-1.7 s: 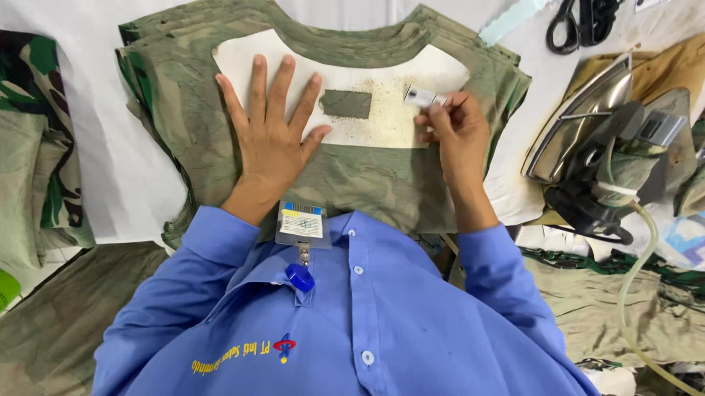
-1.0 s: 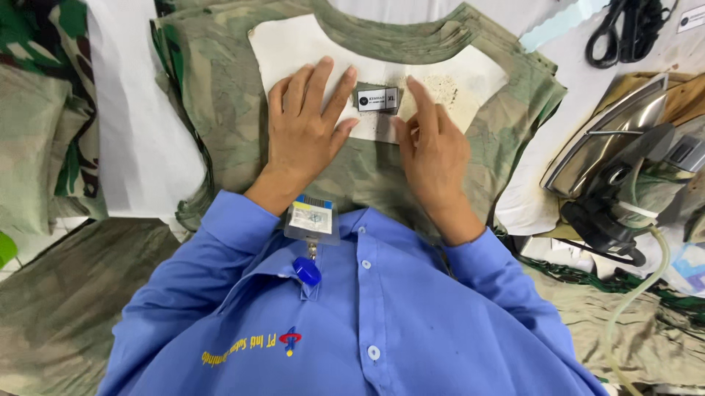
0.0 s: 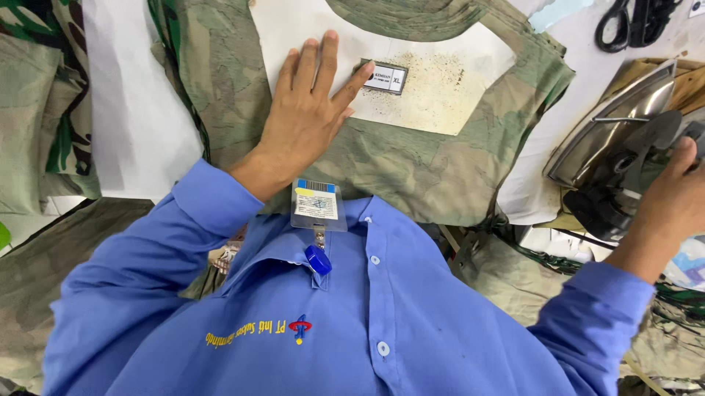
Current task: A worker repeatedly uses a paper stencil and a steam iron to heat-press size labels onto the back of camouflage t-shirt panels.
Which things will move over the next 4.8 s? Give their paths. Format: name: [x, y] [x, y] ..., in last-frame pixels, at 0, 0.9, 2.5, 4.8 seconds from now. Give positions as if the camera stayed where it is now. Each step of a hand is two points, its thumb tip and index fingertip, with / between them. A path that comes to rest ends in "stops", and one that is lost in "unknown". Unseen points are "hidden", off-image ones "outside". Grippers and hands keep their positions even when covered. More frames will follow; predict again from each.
white paper neckline stencil: [383, 73] [375, 62] [96, 210] [49, 16]
steam iron: [624, 152] [444, 117] [653, 158] hidden
white XL size label: [384, 78] [368, 80] [375, 62] hidden
stack of camouflage shirt panels: [369, 148] [369, 148] [369, 148] outside
left hand: [347, 115]/[374, 66] [344, 113]/[363, 64] [146, 209]/[122, 210] outside
right hand: [684, 135]/[685, 163] [428, 157]/[453, 112] [491, 233]/[499, 225] unknown

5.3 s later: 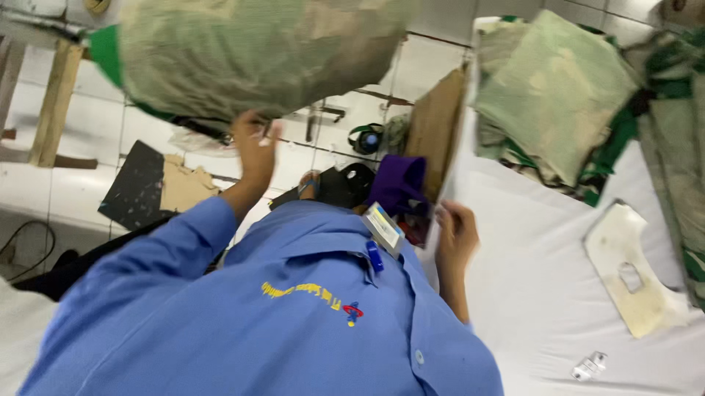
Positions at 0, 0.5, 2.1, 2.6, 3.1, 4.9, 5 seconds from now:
stack of camouflage shirt panels: [259, 55] [332, 34] hidden hidden outside outside outside
left hand: [283, 129]/[255, 120] [235, 96]/[215, 101] unknown
right hand: [463, 220]/[463, 213] [435, 30]/outside unknown

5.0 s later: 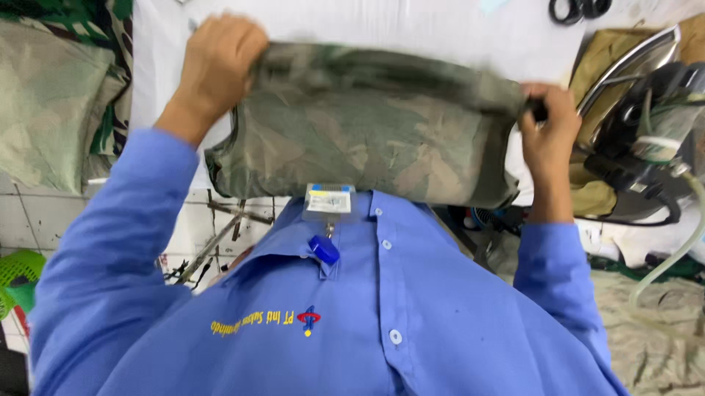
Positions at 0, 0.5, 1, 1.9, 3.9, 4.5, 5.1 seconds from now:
white paper neckline stencil: outside outside outside outside outside [379, 36] [380, 35]
stack of camouflage shirt panels: [369, 123] [363, 135] [368, 122] [360, 135] [355, 125] stops
single camouflage shirt panel: hidden [360, 119] [377, 22] [357, 25] stops
left hand: [251, 61]/[254, 57] [259, 131]/[250, 125] unknown
right hand: [523, 114]/[518, 103] [469, 147]/[479, 147] [519, 1]/outside [463, 172]/[447, 155] outside [467, 13]/[485, 34] outside

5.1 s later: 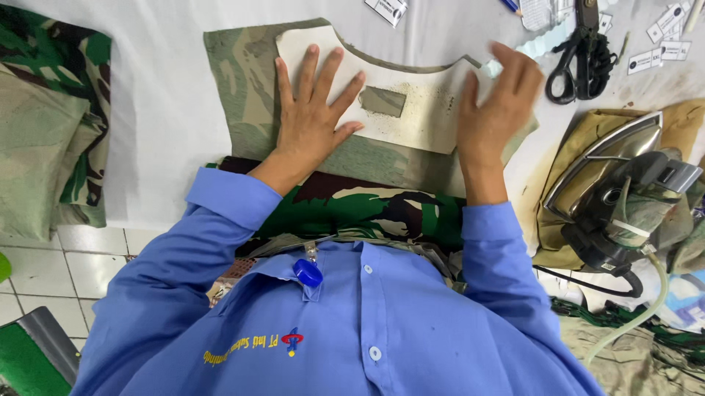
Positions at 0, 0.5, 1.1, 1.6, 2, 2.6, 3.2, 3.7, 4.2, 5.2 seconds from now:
white paper neckline stencil: [382, 100] [381, 99] [388, 99] [386, 100] [384, 101] [384, 103] [381, 95] [378, 97] [375, 106] [203, 44]
steam iron: [617, 196] [617, 196] [617, 196] [617, 196] [617, 196] [611, 189] [449, 136] [454, 149] [622, 194] [616, 193]
white XL size label: [384, 9] [419, 52] [462, 105] [385, 103] [382, 105] [385, 107] [374, 105] [379, 106] stops
left hand: [364, 127]/[366, 77] [362, 130]/[365, 76] [366, 124]/[367, 80] [359, 130]/[362, 81] [353, 136]/[369, 99] [353, 137]/[370, 99] [352, 138]/[370, 98] [314, 78]/[277, 31] [264, 68]/[253, 66] [315, 146]/[300, 114]
right hand: [477, 75]/[494, 53] [402, 15]/[410, 18] [469, 127]/[470, 130] [401, 117]/[410, 96] [408, 137]/[394, 111] [661, 190]/[664, 186] [441, 162]/[467, 132] [451, 168]/[469, 137] [657, 175]/[674, 195] [445, 183]/[460, 166]

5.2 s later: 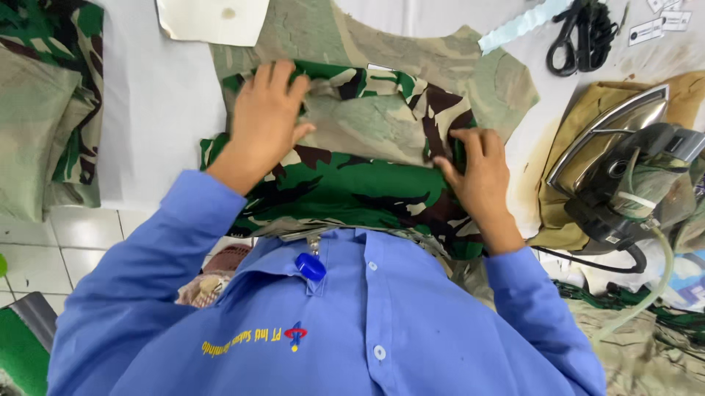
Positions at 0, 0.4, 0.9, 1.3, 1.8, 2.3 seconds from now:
white paper neckline stencil: [211, 20] [211, 20] [211, 20] [295, 57] [383, 96] [387, 58]
single camouflage shirt panel: [363, 116] [384, 62] [367, 74] [359, 24] stops
left hand: [315, 119]/[299, 84] [292, 20]/[280, 19] [248, 92]/[265, 45] unknown
right hand: [447, 158]/[462, 139] [508, 95]/[530, 68] [479, 88]/[492, 53] [478, 80]/[491, 58] [479, 100]/[480, 84] [467, 68]/[473, 67]

